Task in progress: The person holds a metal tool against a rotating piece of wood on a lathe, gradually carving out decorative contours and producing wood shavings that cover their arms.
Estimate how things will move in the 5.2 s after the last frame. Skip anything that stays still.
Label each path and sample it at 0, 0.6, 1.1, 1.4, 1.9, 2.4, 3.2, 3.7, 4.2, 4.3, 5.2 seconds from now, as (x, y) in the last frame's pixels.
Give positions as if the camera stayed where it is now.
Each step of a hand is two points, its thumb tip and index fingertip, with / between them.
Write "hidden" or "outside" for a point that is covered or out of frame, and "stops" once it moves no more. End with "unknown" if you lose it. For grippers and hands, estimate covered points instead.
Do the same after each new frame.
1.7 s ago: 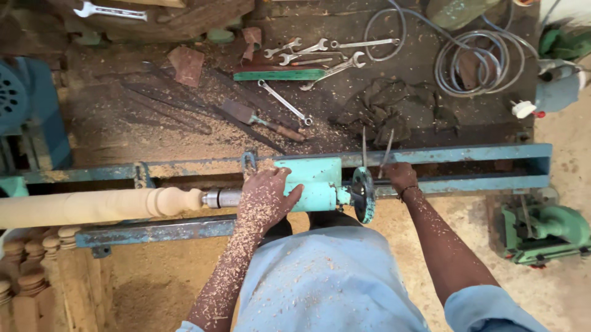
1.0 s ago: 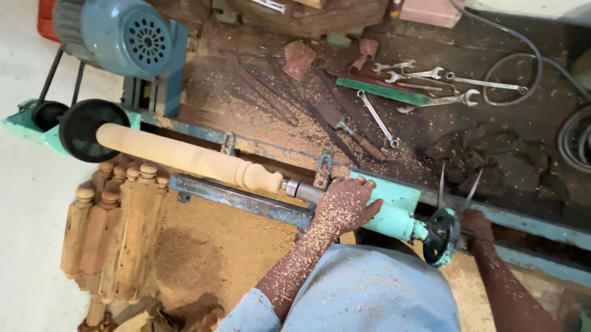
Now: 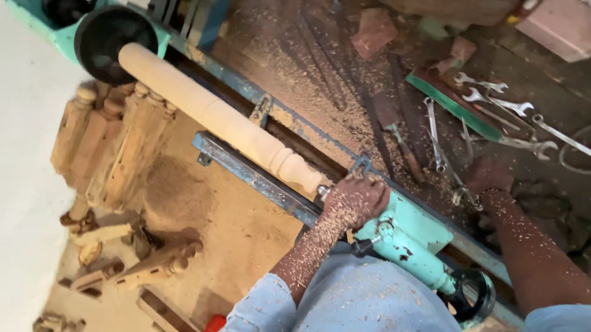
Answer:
metal calipers: (459, 173) (492, 160) stops
long flat metal chisel: (323, 69) (323, 69) (329, 53) (349, 53) (395, 159) (366, 249) (258, 317) (233, 308) (230, 307) (231, 306) (225, 292)
left hand: (389, 194)/(376, 191) (392, 197)/(388, 189) (351, 113)/(344, 119) (355, 105)/(351, 94) (404, 138)/(428, 104) (376, 232)/(392, 222) (265, 266)/(282, 259) (271, 261)/(298, 257) (270, 255)/(293, 248) (271, 253)/(293, 247) (271, 244)/(292, 249)
right hand: (468, 173)/(475, 170) (375, 94)/(378, 89) (344, 100)/(356, 93) (367, 85)/(368, 95) (533, 189)/(468, 198) (365, 253)/(374, 225) (277, 311)/(294, 284) (238, 312)/(268, 289) (238, 303)/(266, 284) (237, 301)/(265, 284) (229, 286)/(258, 273)

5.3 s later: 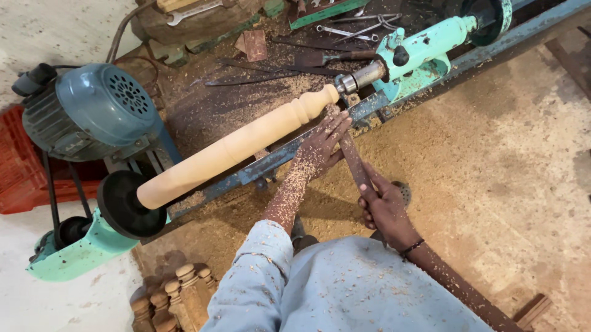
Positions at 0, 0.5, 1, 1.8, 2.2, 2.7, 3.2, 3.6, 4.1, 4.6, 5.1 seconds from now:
long flat metal chisel: (356, 170) (355, 170) (364, 169) (377, 160) (384, 154) (393, 142) (396, 131) (392, 137) (386, 151) (378, 160) (369, 165)
right hand: (361, 188)/(362, 165) (360, 190)/(360, 164) (369, 186)/(367, 162) (387, 175)/(378, 152) (394, 164)/(385, 145) (404, 147)/(391, 134) (409, 135)/(393, 121) (406, 145)/(394, 132) (399, 162)/(389, 143) (387, 172)/(381, 151) (376, 179)/(374, 157)

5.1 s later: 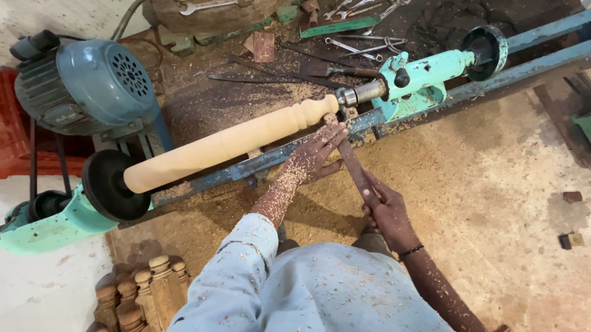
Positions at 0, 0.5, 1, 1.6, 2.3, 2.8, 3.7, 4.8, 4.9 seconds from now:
long flat metal chisel: (359, 178) (355, 179) (352, 177) (361, 174) (378, 162) (383, 152) (373, 165) (361, 170) (365, 170)
right hand: (364, 193)/(364, 171) (358, 195)/(358, 174) (356, 197)/(357, 176) (368, 191)/(366, 170) (389, 174)/(381, 156) (394, 159)/(385, 146) (382, 176)/(377, 159) (369, 187)/(367, 168) (374, 184)/(371, 164)

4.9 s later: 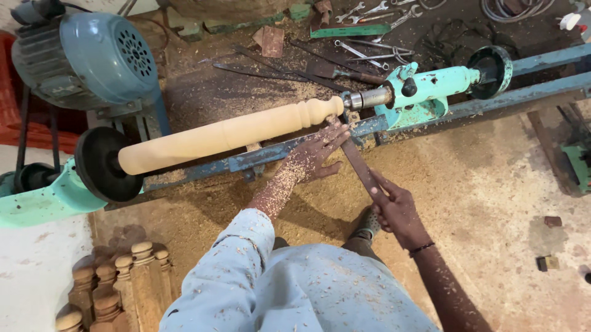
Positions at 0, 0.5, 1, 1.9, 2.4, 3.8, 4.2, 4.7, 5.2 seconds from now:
long flat metal chisel: (366, 176) (377, 167) (388, 154) (398, 200) (387, 191) (358, 179) (355, 178) (365, 173) (368, 167)
left hand: (341, 166)/(348, 132) (340, 164)/(347, 129) (339, 161)/(344, 126) (377, 148)/(382, 154) (358, 151)/(360, 138) (343, 169)/(352, 135) stops
right hand: (373, 191)/(372, 171) (388, 179)/(381, 162) (398, 163)/(388, 147) (413, 231)/(402, 214) (404, 219)/(395, 224) (359, 197)/(366, 177) (354, 196)/(362, 177) (370, 191)/(374, 170) (377, 192)/(378, 166)

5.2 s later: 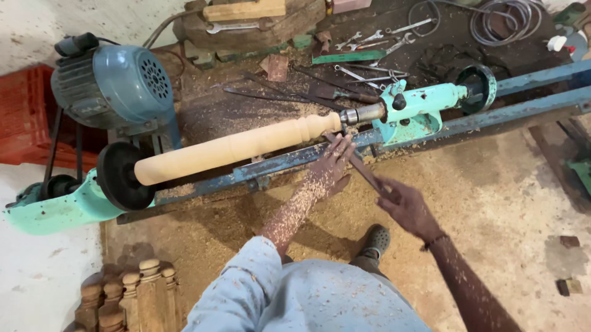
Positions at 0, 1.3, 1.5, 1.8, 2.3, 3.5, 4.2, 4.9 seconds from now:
long flat metal chisel: (369, 177) (367, 190) (366, 190) (366, 191) (365, 193) (360, 194) (356, 195) (352, 192)
left hand: (349, 178)/(353, 143) (342, 172)/(345, 141) stops
right hand: (378, 200)/(379, 176) (371, 197)/(367, 179) (370, 197)/(366, 179) (369, 198)/(364, 180) (368, 198)/(364, 181) (362, 202)/(362, 184) (358, 203)/(359, 186) (354, 204)/(357, 187)

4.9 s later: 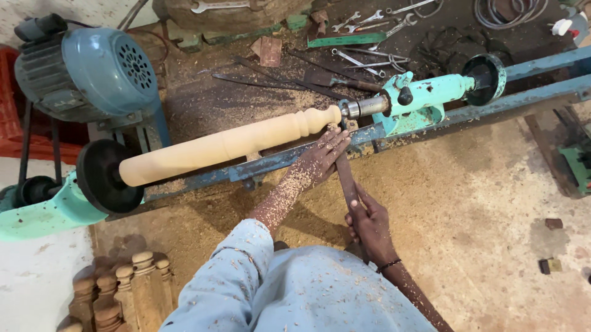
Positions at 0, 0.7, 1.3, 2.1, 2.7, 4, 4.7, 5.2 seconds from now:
long flat metal chisel: (350, 190) (353, 189) (359, 188) (373, 178) (379, 173) (408, 148) (398, 30) (340, 71)
left hand: (338, 167)/(349, 137) (339, 164)/(349, 134) (338, 164)/(347, 134) (343, 160)/(345, 131) (345, 160)/(342, 131) (352, 115)/(370, 122) (335, 131)/(323, 125) (324, 144)/(317, 139)
right hand: (352, 203)/(355, 184) (356, 199)/(355, 180) (364, 196)/(362, 178) (378, 184)/(370, 167) (385, 178)/(374, 163) (432, 179)/(426, 147) (421, 58)/(425, 45) (369, 75)/(369, 67)

